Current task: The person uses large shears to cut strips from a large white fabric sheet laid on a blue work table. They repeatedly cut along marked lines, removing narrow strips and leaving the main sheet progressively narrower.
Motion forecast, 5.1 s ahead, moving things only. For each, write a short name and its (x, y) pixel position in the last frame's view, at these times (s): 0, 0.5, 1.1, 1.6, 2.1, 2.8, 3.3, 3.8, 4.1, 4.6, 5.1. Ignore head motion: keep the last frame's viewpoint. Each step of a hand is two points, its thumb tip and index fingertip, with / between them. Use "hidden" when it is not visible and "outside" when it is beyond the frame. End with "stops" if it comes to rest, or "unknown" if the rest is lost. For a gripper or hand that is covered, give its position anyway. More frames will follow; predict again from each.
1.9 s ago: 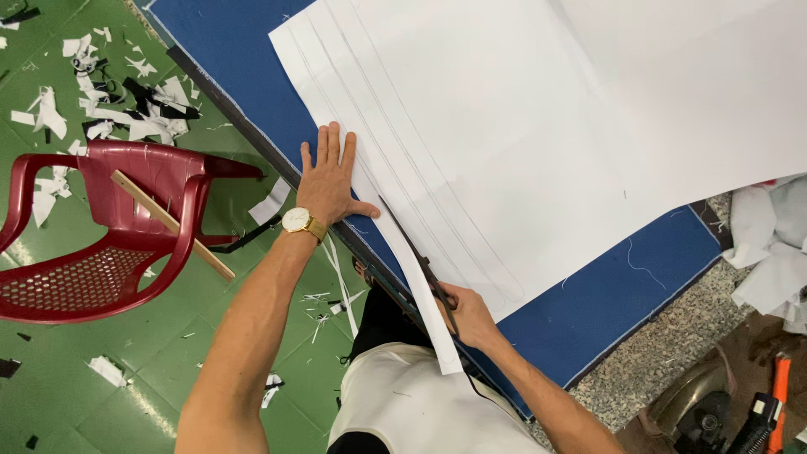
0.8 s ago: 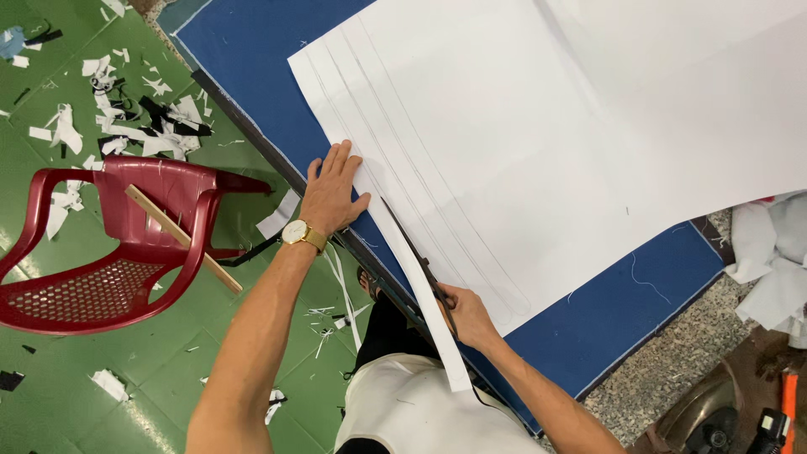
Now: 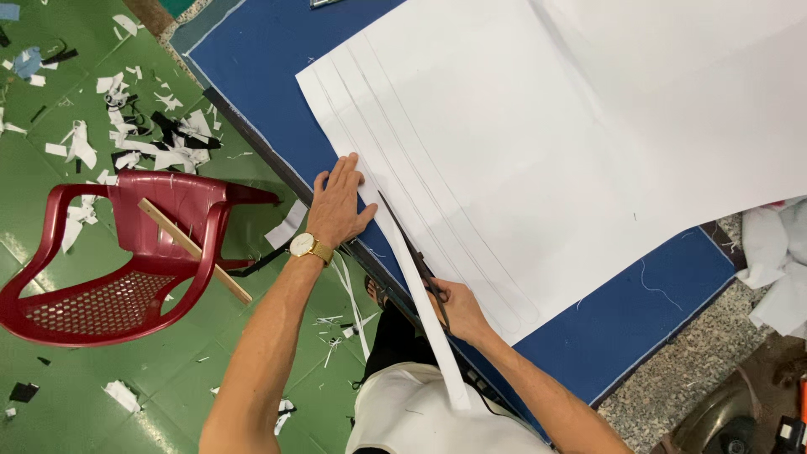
large black shears: (421, 264) (408, 246) (408, 247) (408, 247) (405, 244) (407, 247) (400, 237) (397, 231) (395, 226) (387, 215) (382, 207)
narrow white fabric strip: (409, 271) (401, 270) (398, 261) (395, 258) (383, 249) (383, 253) (379, 251) stops
left hand: (375, 207)/(361, 187) (376, 206)/(361, 188) (362, 186)/(362, 164) (366, 194)/(339, 118) (362, 190)/(345, 110) (355, 174)/(343, 113) stops
right hand: (415, 294)/(418, 286) (405, 276)/(408, 271) (410, 276)/(409, 273) (410, 274)/(409, 274) (407, 274)/(408, 269) (407, 277)/(414, 272) (394, 266)/(405, 264) (395, 258)/(402, 253) (393, 254)/(402, 252) (383, 243)/(390, 239) (376, 232)/(381, 235)

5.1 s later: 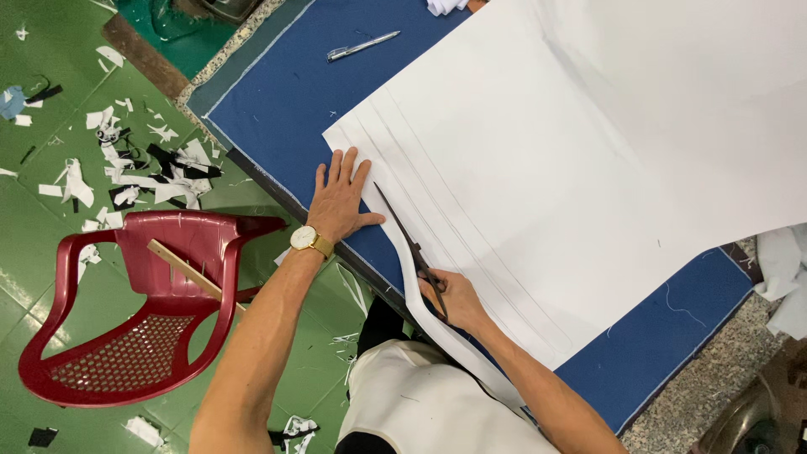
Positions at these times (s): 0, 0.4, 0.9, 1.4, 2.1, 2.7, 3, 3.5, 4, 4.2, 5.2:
large black shears: (416, 253) (412, 246) (411, 246) (406, 238) (402, 232) (394, 221) (388, 212) (387, 212) (373, 195) (373, 196) (641, 350)
narrow white fabric strip: (412, 293) (408, 292) (412, 295) (404, 297) (403, 298) (412, 297) (408, 298) (409, 301) (401, 300) (402, 302) (408, 252)
left hand: (388, 223)/(367, 163) (388, 224)/(358, 169) (387, 225)/(357, 187) (387, 225)/(357, 186) (387, 226)/(357, 187) (387, 226)/(357, 187) (387, 225)/(357, 186) (386, 225)/(356, 185) (364, 210)/(357, 185) (359, 209)/(357, 185) (448, 300)/(459, 273)
right hand: (415, 282)/(417, 280) (410, 278)/(413, 274) (412, 274)/(413, 272) (404, 268)/(407, 265) (400, 261)/(404, 259) (394, 245)/(399, 250) (381, 238)/(390, 250) (380, 235)/(385, 249) (370, 217)/(375, 229) (361, 219)/(371, 231) (611, 364)/(616, 374)

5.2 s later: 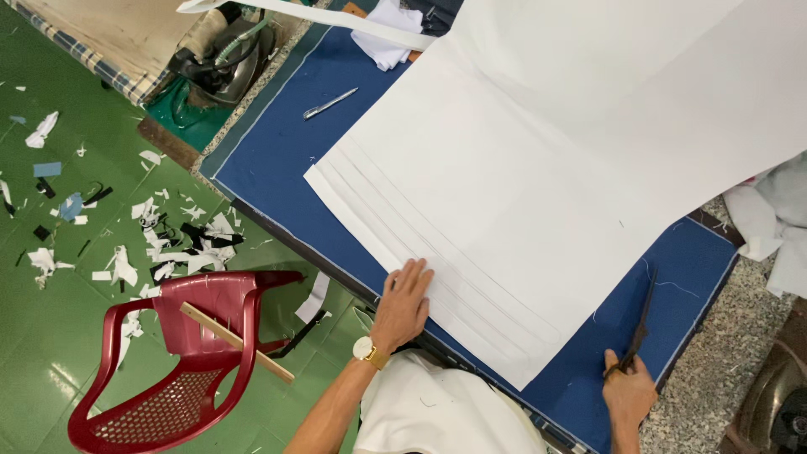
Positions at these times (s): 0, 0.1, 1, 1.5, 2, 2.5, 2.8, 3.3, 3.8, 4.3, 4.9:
large black shears: (639, 332) (636, 324) (631, 318) (630, 319) (631, 321) (631, 324) (643, 335) (554, 383) stops
narrow white fabric strip: (385, 261) (389, 267) (418, 261) outside (377, 85) stops
left hand: (426, 298)/(432, 273) (434, 309)/(448, 287) (423, 260)/(419, 272) outside (473, 276)/(471, 244) (540, 351)/(521, 322) (489, 322)/(459, 301) (486, 316)/(457, 270) (484, 315)/(445, 273) (480, 319)/(448, 269) (481, 319)/(447, 286)
right hand: (611, 350)/(622, 362) (612, 345)/(615, 358) (607, 339)/(632, 342) (602, 345)/(628, 347) (601, 344)/(626, 345) (613, 357)/(630, 342) (633, 377)/(627, 360) (575, 427)/(560, 395) (573, 424)/(560, 401) (574, 424)/(560, 398) (570, 423)/(559, 406)

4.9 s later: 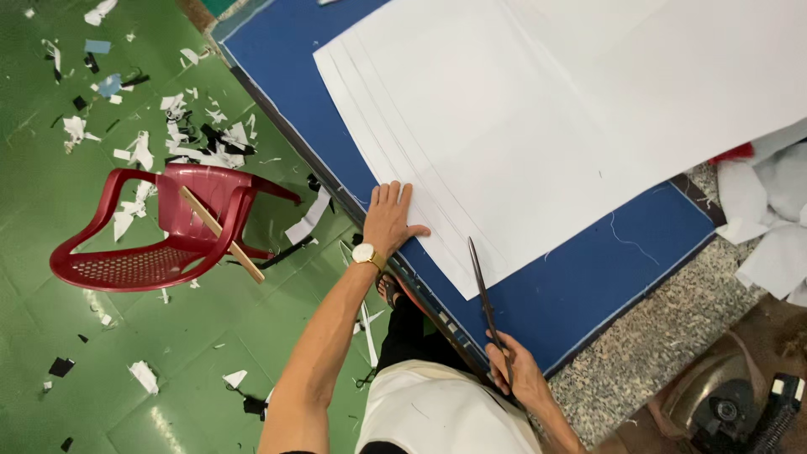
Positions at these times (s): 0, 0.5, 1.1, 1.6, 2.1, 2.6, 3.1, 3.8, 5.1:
large black shears: (487, 306) (488, 312) (480, 294) (464, 275) (458, 271) (462, 272) (497, 285) (504, 325) (512, 326)
left hand: (431, 231)/(406, 189) (395, 183)/(377, 153) (379, 122)/(352, 81) (384, 128)/(364, 94) (407, 169)/(399, 148) (438, 222)/(437, 204) (447, 251)/(433, 214) (450, 261)/(427, 215) (449, 267)/(425, 219)
right hand: (486, 344)/(484, 334) (494, 352)/(493, 338) (485, 335)/(485, 320) (468, 305)/(466, 303) (461, 303)/(459, 298) (465, 300)/(463, 298) (507, 326)/(501, 317) (516, 365)/(512, 351) (526, 368)/(526, 346)

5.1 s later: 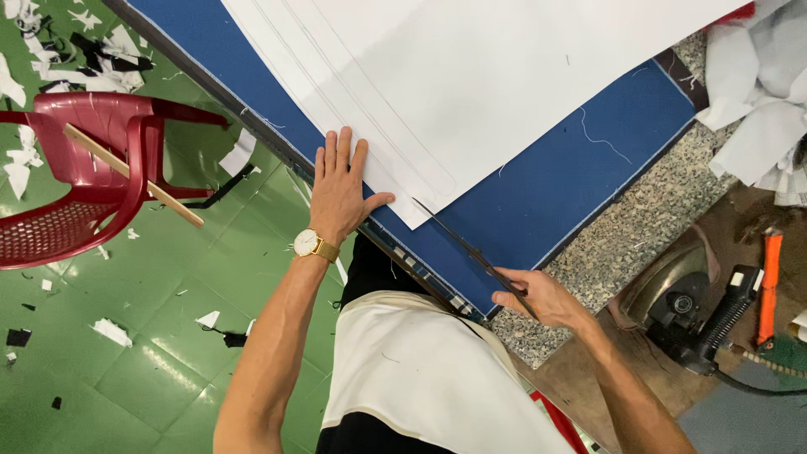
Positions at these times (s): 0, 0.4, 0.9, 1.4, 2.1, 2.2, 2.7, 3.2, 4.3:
large black shears: (474, 253) (468, 253) (468, 254) (467, 255) (466, 255) (466, 254) (456, 247) (453, 245) (440, 233)
right hand: (489, 297)/(489, 272) (480, 294)/(482, 271) (479, 292)/(480, 270) (479, 298)/(486, 277) (479, 298)/(485, 278) (478, 298)/(482, 278) (466, 282)/(470, 265) (464, 286)/(467, 269) (450, 271)/(451, 258)

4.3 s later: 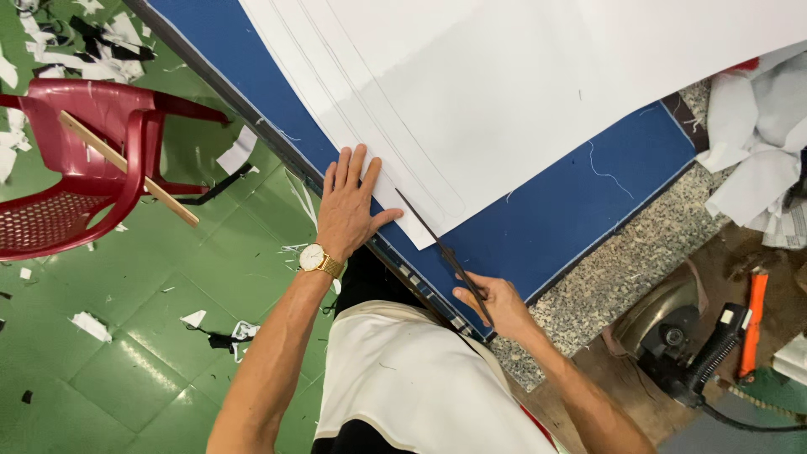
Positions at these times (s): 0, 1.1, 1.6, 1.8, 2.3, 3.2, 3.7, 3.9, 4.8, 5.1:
left hand: (406, 215)/(378, 162) (385, 191)/(353, 149) stops
right hand: (456, 294)/(457, 279) (458, 294)/(458, 279) (446, 282)/(449, 267) (443, 280)/(447, 266) (446, 282)/(447, 268) stops

